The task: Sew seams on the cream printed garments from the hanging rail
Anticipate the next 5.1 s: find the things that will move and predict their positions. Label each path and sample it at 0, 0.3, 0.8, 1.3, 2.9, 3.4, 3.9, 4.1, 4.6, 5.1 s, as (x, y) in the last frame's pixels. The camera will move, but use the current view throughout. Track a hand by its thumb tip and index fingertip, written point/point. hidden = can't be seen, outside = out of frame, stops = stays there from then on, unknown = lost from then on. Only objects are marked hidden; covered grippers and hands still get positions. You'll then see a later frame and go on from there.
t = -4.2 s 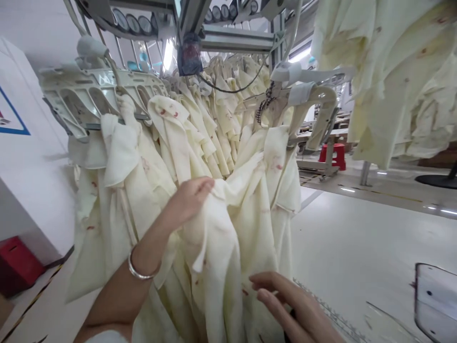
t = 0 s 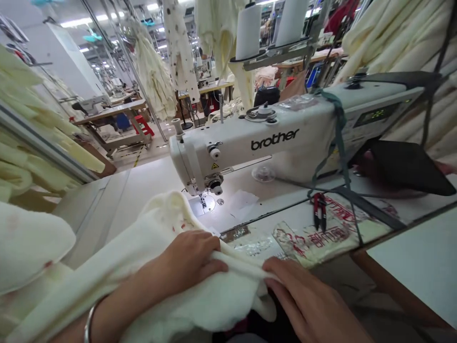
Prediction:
cream printed garment: (154, 262) (151, 253) (162, 255) (164, 255) (171, 247) (173, 247) (172, 248) (171, 253) (159, 255) (164, 248)
left hand: (223, 268)/(214, 259) (246, 274)/(245, 256) (250, 254)/(241, 253) (246, 247)/(243, 252) unknown

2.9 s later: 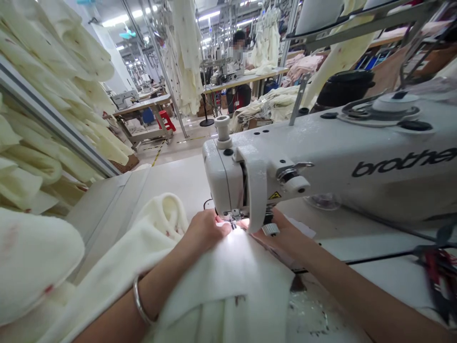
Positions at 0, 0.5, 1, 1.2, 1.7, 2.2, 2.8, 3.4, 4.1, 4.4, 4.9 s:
cream printed garment: (189, 281) (192, 283) (190, 286) (189, 295) (174, 291) (180, 283) (170, 316) (157, 302) (172, 274) (175, 281) (175, 281)
right hand: (241, 220)/(243, 221) (248, 226)/(243, 223) (254, 252)/(243, 260) (264, 242)/(251, 256) (265, 252)/(250, 259) (245, 259)/(239, 271) (245, 253)/(245, 264) (242, 261)/(241, 276) (245, 257)/(237, 269) (262, 246)/(248, 256) (256, 261)/(240, 265)

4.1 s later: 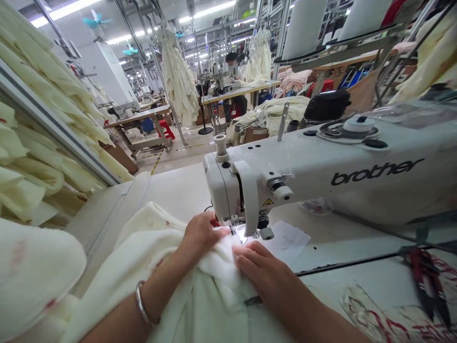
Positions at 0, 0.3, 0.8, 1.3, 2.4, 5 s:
left hand: (225, 229)/(222, 231) (225, 231)/(221, 232) (225, 229)/(222, 229) (214, 222)/(215, 220) unknown
right hand: (245, 262)/(238, 274) (261, 251)/(248, 261) (256, 266)/(241, 270) (245, 262)/(234, 264) unknown

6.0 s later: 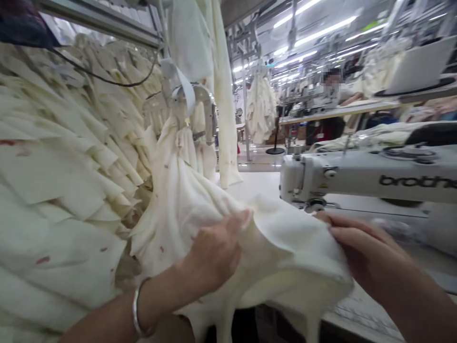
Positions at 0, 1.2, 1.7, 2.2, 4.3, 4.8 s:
cream printed garment: (236, 243) (246, 239) (233, 230) (229, 209) stops
left hand: (242, 250)/(256, 218) (226, 160)/(235, 153) (242, 182)/(243, 183) (293, 259)/(289, 259) (286, 217)/(281, 219) unknown

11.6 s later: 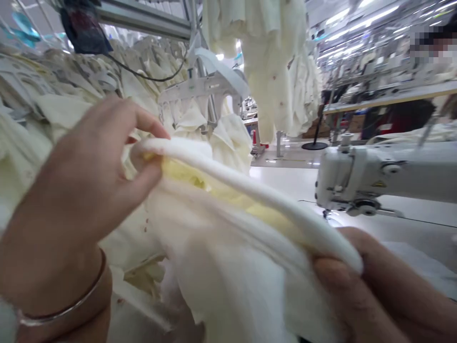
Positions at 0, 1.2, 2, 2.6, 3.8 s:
cream printed garment: (225, 238) hidden (256, 201) (257, 206) (254, 199)

